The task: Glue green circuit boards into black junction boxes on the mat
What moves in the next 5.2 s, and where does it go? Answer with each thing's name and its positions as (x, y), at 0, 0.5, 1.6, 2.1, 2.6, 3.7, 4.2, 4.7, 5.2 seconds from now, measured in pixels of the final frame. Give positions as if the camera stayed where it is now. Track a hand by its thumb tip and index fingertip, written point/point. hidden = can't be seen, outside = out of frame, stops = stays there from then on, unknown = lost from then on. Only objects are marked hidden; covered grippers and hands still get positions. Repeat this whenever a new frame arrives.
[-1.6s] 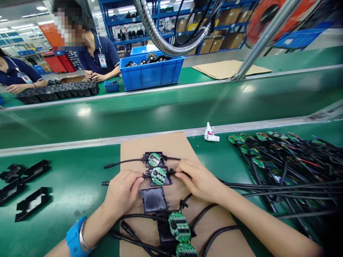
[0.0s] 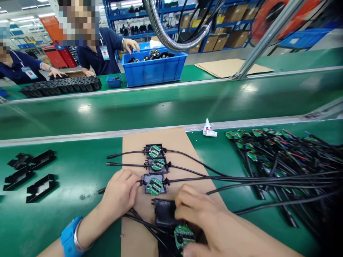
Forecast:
round green circuit board with black cables: (184, 238) hidden (166, 215) stops
round green circuit board with black cables: hidden outside outside (171, 241) (171, 219) stops
white glue tube: (208, 130) (208, 130) (208, 130) (208, 130) (203, 131) (159, 151) (161, 155) (165, 153) (166, 138)
left hand: (135, 185)/(141, 185) (154, 242)/(161, 236) outside (129, 254)/(124, 255) (157, 192)/(153, 198) (164, 155)/(158, 158) (166, 159)/(164, 160) (168, 158)/(170, 168) (150, 171)/(157, 169)
right hand: (185, 243)/(184, 225) outside/(195, 253) (206, 239)/(208, 251) (205, 238)/(200, 240) (200, 127)/(201, 127) (172, 175)/(165, 162) (173, 172)/(170, 165) (170, 161)/(173, 156) (163, 138)/(171, 142)

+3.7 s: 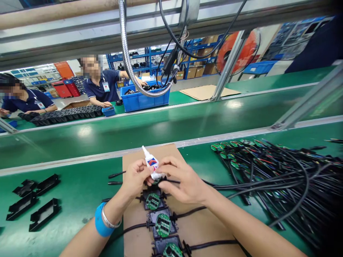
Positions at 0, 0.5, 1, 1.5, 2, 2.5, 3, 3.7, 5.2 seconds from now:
white glue tube: (152, 164) (155, 168) (157, 166) (156, 153) (145, 159) (143, 161) (145, 161) (146, 158) (151, 168)
left hand: (155, 167)/(152, 171) (157, 170)/(157, 173) (158, 168)/(163, 179) (146, 184)/(153, 182) (149, 189)/(152, 181) (149, 189)/(152, 181) (149, 188)/(153, 181) (148, 189)/(152, 181) (155, 204)/(159, 192)
right hand: (162, 182)/(155, 171) (162, 179)/(160, 174) (160, 171)/(163, 168) (155, 154)/(162, 157) (145, 161)/(151, 162) (144, 163)/(149, 163) (147, 163)/(152, 164) (146, 160)/(154, 161) (152, 171)/(160, 173)

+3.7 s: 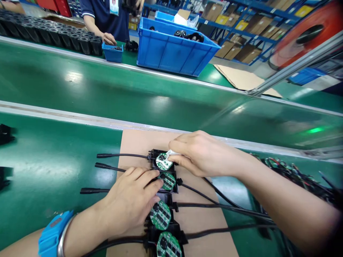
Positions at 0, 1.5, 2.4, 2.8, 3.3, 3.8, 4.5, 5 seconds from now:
white glue tube: (171, 154) (179, 177) (181, 204) (157, 217) (170, 230) (168, 216) outside outside
left hand: (158, 196)/(164, 184) (166, 225)/(170, 203) outside/(169, 245) outside/(162, 245) outside/(163, 248) outside/(161, 248) outside outside
right hand: (170, 156)/(182, 160) (177, 180)/(189, 185) (181, 209)/(194, 212) (157, 223)/(170, 218) (172, 240)/(186, 237) (169, 220)/(180, 220) outside outside

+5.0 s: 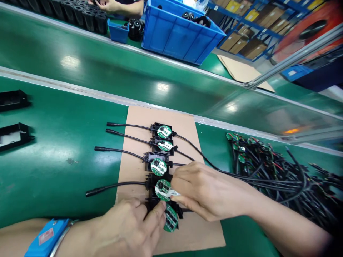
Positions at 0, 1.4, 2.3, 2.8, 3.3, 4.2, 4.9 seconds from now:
white glue tube: (173, 193) (200, 206) (178, 224) (175, 226) (175, 229) (193, 239) (190, 243)
left hand: (151, 231)/(166, 218) (181, 209)/(195, 194) (160, 250)/(167, 247) (159, 239)/(170, 236) (157, 235)/(169, 235) stops
right hand: (175, 197)/(184, 199) (198, 209)/(200, 210) (172, 221)/(174, 218) (173, 219)/(175, 221) (173, 222)/(174, 223) (190, 228)/(184, 229) (192, 235)/(189, 234)

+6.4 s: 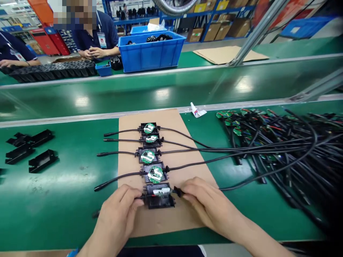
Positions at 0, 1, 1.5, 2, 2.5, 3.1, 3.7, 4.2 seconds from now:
left hand: (137, 199)/(141, 198) (142, 194)/(147, 191) (139, 199)/(146, 192) (152, 207)/(162, 199) (152, 206)/(168, 195) (156, 213)/(170, 194) (132, 177)/(137, 178) (137, 174)/(142, 175)
right hand: (191, 197)/(183, 197) (179, 213)/(165, 204) (173, 209)/(164, 202) (186, 206)/(182, 206) (180, 194)/(180, 202) (181, 189)/(183, 201) (183, 174)/(177, 175) (176, 177)/(170, 181)

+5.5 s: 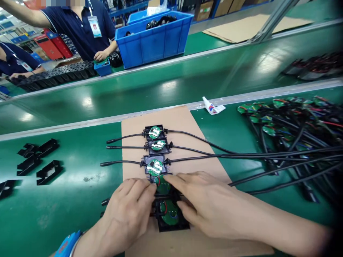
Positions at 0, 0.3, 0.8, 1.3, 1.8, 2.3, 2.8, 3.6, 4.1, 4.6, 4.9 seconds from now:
round green circuit board with black cables: (155, 168) (155, 168) (155, 168) (155, 168) (155, 168) (155, 160) (155, 163) (157, 161) (157, 161) (161, 164) (159, 162)
left hand: (146, 197)/(157, 188) (155, 199)/(166, 192) (157, 201)/(173, 186) (161, 205)/(174, 185) (160, 205)/(175, 190) (134, 166)/(138, 167) (138, 166)/(141, 170) (142, 163)/(148, 166) (141, 171)/(145, 172) (152, 172)/(159, 173) (150, 175)/(161, 173)
right hand: (183, 198)/(174, 190) (186, 194)/(184, 200) (195, 192)/(177, 178) (185, 182)/(178, 186) (185, 185)/(183, 193) (183, 165)/(178, 168) (177, 172)/(175, 177) (168, 176)/(164, 174) (168, 174)/(164, 176) (179, 173)/(179, 176) (177, 169)/(178, 176)

